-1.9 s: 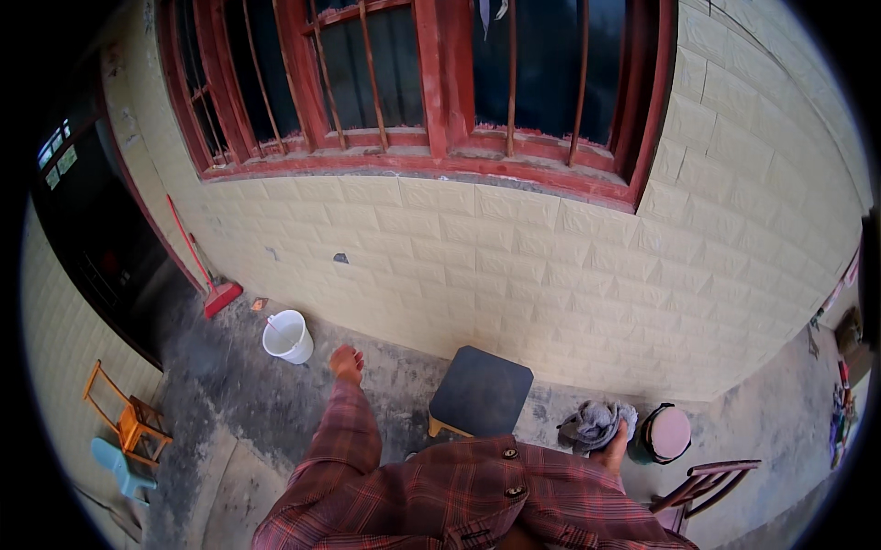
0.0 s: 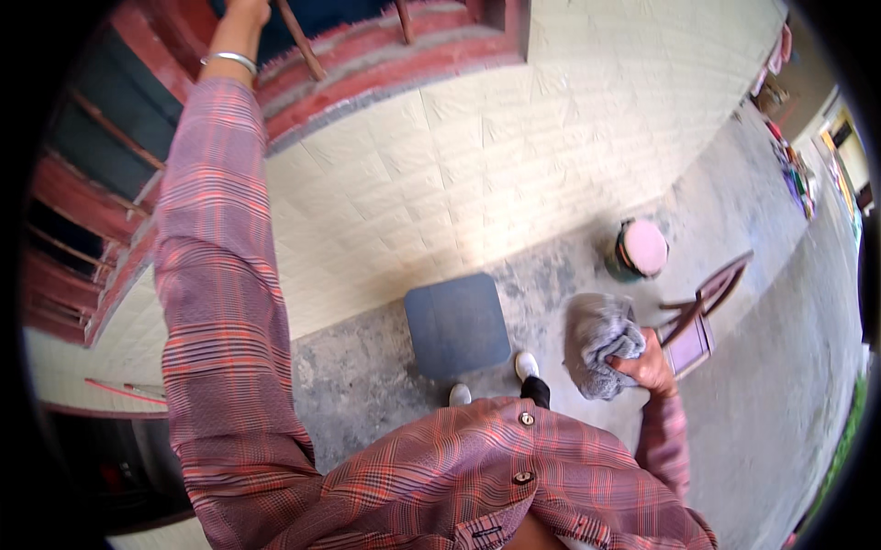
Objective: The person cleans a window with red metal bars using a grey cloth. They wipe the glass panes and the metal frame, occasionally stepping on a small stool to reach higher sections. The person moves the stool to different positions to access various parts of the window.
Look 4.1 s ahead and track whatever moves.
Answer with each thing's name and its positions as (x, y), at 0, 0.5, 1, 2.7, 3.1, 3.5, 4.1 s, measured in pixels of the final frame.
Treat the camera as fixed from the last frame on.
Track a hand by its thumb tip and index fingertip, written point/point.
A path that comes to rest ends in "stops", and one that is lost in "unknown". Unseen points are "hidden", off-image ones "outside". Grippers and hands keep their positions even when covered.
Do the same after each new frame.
grey cloth: (603, 344) (510, 173) (381, 16) outside (465, 25) (436, 4) (429, 7)

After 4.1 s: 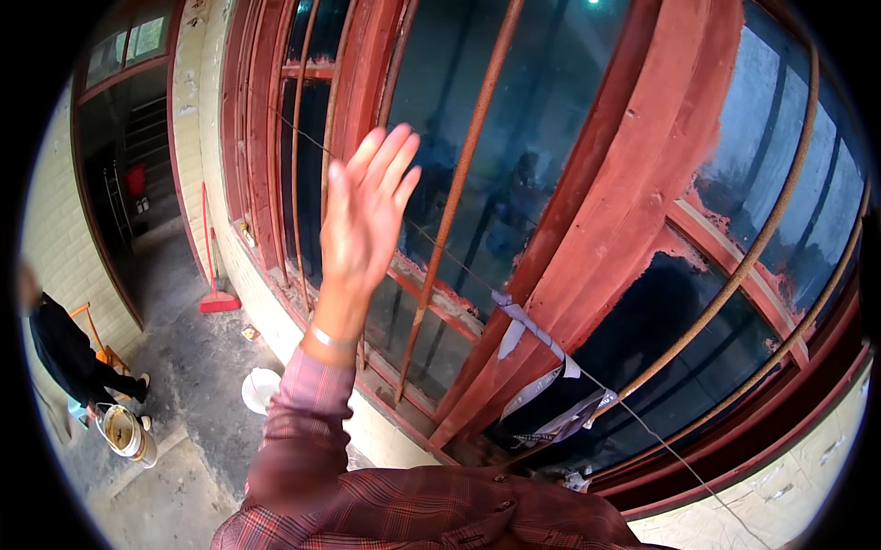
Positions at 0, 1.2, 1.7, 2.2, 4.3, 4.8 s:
grey cloth: (567, 480) hidden hidden hidden (813, 177) (850, 237)
left hand: (330, 162)/(382, 130) (470, 90)/(476, 103) (476, 89)/(480, 103) (472, 92)/(478, 106) (464, 95)/(473, 106) (458, 95)/(465, 107)

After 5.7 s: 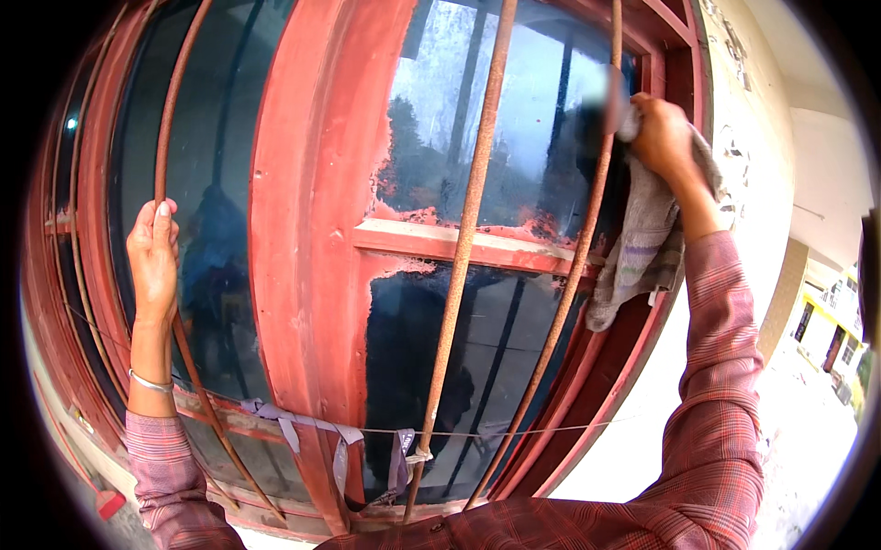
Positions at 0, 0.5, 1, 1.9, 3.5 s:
grey cloth: (647, 206) (566, 115) (575, 126) (574, 256) (622, 229)
right hand: (642, 107)/(643, 95) (546, 37)/(528, 6) (518, 53)/(495, 22) (553, 130)/(546, 116) (639, 123)/(644, 105)

